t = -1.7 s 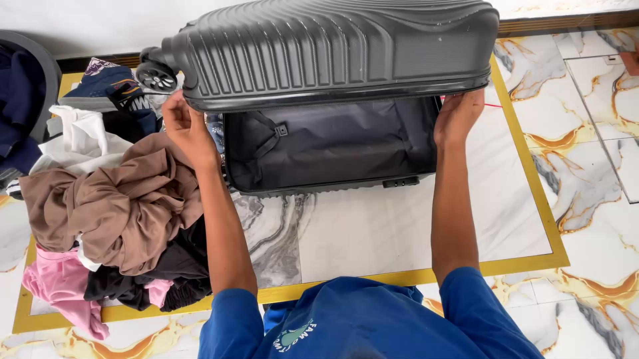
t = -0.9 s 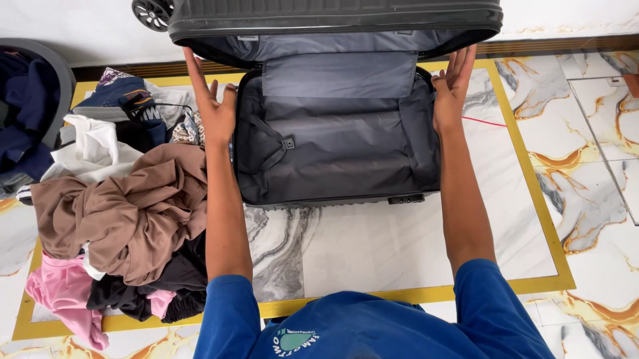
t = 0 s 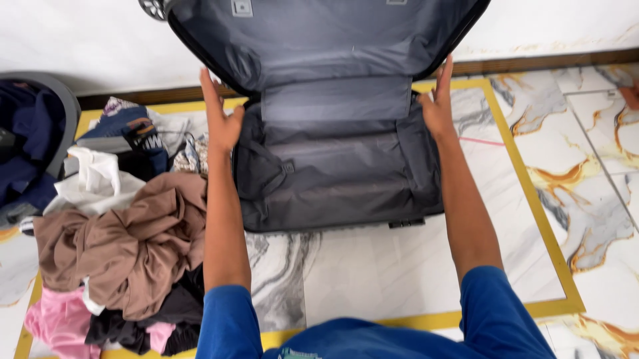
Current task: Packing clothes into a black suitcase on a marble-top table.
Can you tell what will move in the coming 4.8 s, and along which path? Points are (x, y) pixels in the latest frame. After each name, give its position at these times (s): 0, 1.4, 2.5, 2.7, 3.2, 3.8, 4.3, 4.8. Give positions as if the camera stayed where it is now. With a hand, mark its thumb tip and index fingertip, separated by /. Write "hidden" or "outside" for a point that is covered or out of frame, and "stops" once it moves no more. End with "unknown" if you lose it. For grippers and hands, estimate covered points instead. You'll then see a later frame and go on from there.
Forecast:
black hard-shell suitcase: (337, 115) (335, 128) (336, 141) (336, 141) (330, 139) stops
left hand: (239, 109)/(205, 70) (258, 151)/(232, 116) (261, 163)/(236, 132) (259, 157)/(237, 131) (261, 149)/(238, 126) (286, 149)/(263, 126) (255, 150)/(232, 128) (184, 178)/(157, 162)
right hand: (422, 98)/(451, 53) (414, 131)/(427, 108) (408, 138)/(420, 115) (410, 134)/(420, 112) (391, 136)/(396, 115) (358, 142)/(363, 121) (325, 140)/(328, 116) (245, 155)/(241, 131)

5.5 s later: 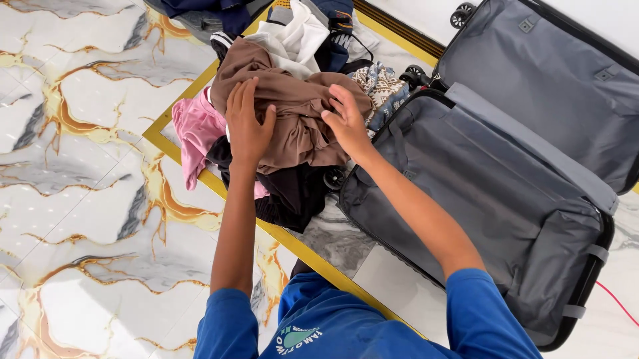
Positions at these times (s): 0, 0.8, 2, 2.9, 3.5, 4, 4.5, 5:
brown garment: (292, 112) (297, 114) (323, 119) (434, 150) (486, 190) (454, 195) (459, 199) (464, 193)
left hand: (271, 107)/(254, 77) (275, 90)/(276, 96) (316, 88)/(315, 81) (480, 105)/(469, 113) (559, 157)/(561, 167) (494, 159)/(478, 162) (474, 184)/(483, 174) (471, 168)/(475, 159)
right hand: (325, 114)/(332, 85) (312, 110)/(316, 101) (369, 100)/(367, 92) (534, 139)/(520, 126) (624, 204)/(607, 193) (522, 192)/(543, 183) (548, 195)/(541, 191) (583, 198)/(571, 189)

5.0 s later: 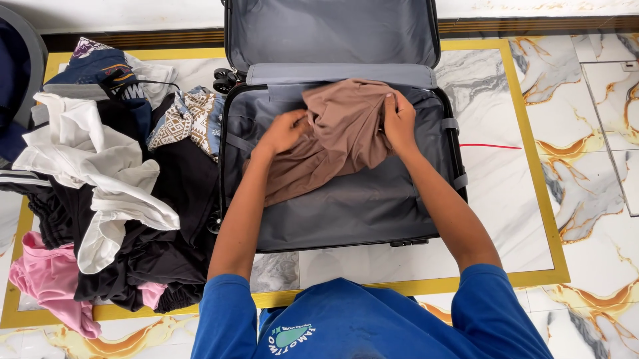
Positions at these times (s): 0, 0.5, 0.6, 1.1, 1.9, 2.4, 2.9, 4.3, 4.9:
brown garment: (329, 140) (318, 134) (317, 134) (315, 141) (322, 136) (317, 141) (319, 132) (323, 92) (323, 106)
left hand: (308, 123)/(307, 113) (251, 77)/(264, 93) (272, 84)/(272, 83) (284, 101)/(277, 92) (278, 112)/(282, 92) (289, 107)/(292, 92) (290, 102)/(298, 84) (308, 99)/(305, 84) (311, 97)/(303, 107)
right hand: (389, 92)/(380, 89) (398, 94)/(394, 96) (394, 93)/(392, 96) (356, 125)/(359, 115) (387, 99)/(391, 101) (367, 111)/(378, 106) (381, 95)/(374, 86) (355, 93)/(363, 78) (367, 97)/(377, 107)

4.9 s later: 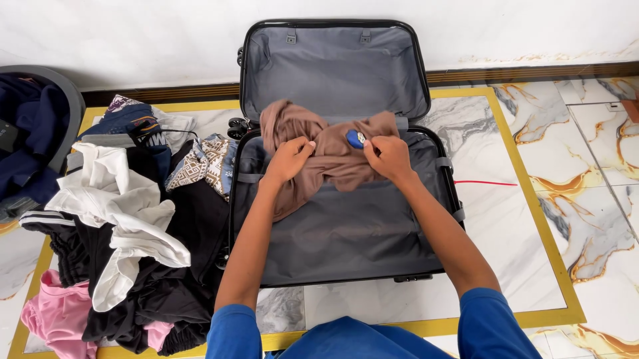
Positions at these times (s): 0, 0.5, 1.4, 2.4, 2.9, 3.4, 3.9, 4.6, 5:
brown garment: (324, 152) (320, 163) (322, 175) (323, 182) (321, 178) (323, 178) (329, 163) stops
left hand: (313, 144)/(306, 153) (296, 147)/(288, 128) (294, 147)/(290, 132) (303, 155)/(318, 140) (290, 147)/(287, 143) (268, 139)/(263, 134) (268, 137)/(258, 130) (268, 142)/(265, 126) (265, 130)/(261, 115)
right hand: (366, 142)/(376, 151) (352, 143)/(355, 114) (343, 169)/(341, 148) (331, 159)/(326, 144) (342, 142)/(352, 138) (353, 162)/(375, 156) (369, 132)/(371, 113) (367, 137)/(375, 127) (384, 117)/(388, 113)

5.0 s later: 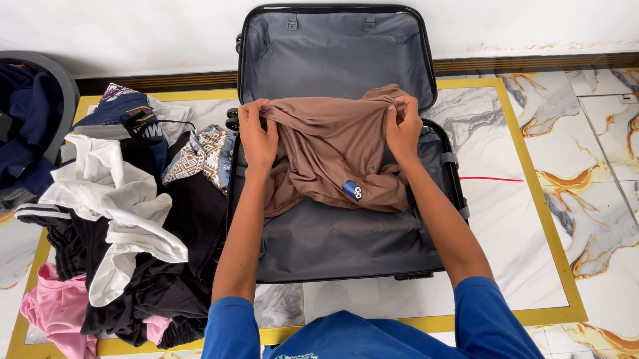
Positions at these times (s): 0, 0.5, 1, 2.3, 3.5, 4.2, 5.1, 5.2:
brown garment: (332, 153) (332, 150) (334, 163) (340, 201) (331, 201) (331, 205) (329, 195) (330, 192)
left hand: (269, 117)/(265, 101) (287, 132)/(282, 106) (295, 131)/(288, 135) (304, 180)/(314, 176) (307, 182)/(311, 178) (306, 193)/(314, 187) (312, 162)/(310, 157) (315, 172)/(314, 164)
right hand: (390, 105)/(395, 100) (372, 123)/(383, 97) (371, 123)/(384, 131) (355, 180)/(353, 153) (368, 171)/(349, 162) (354, 167)/(348, 172) (348, 157)/(352, 156) (345, 151)/(355, 152)

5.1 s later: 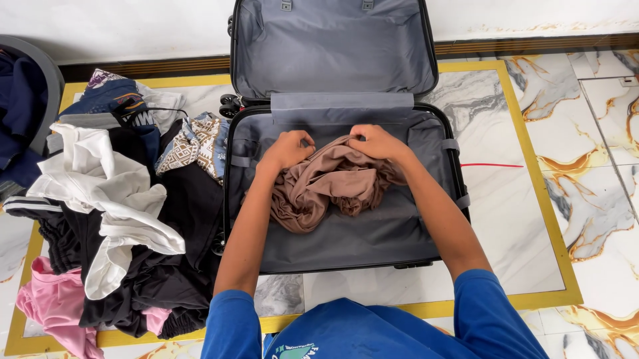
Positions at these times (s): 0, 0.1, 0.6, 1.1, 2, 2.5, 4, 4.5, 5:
brown garment: (329, 182) (330, 180) (329, 182) (327, 172) (334, 162) (322, 153) (320, 151) (323, 140) (323, 138)
left hand: (311, 149)/(309, 144) (315, 160)/(314, 151) (316, 154)/(319, 152) (319, 134)/(319, 138) (321, 150)/(313, 132) (286, 111)/(286, 106) (277, 105)/(273, 115) (284, 108)/(279, 115) (283, 110)/(277, 108)
right hand: (349, 143)/(353, 143) (346, 138)/(356, 139) (349, 143)/(346, 139) (347, 133)/(354, 137) (365, 108)/(368, 112) (356, 138)/(369, 123) (378, 127)/(376, 130) (370, 112)/(370, 87) (370, 109)/(374, 93)

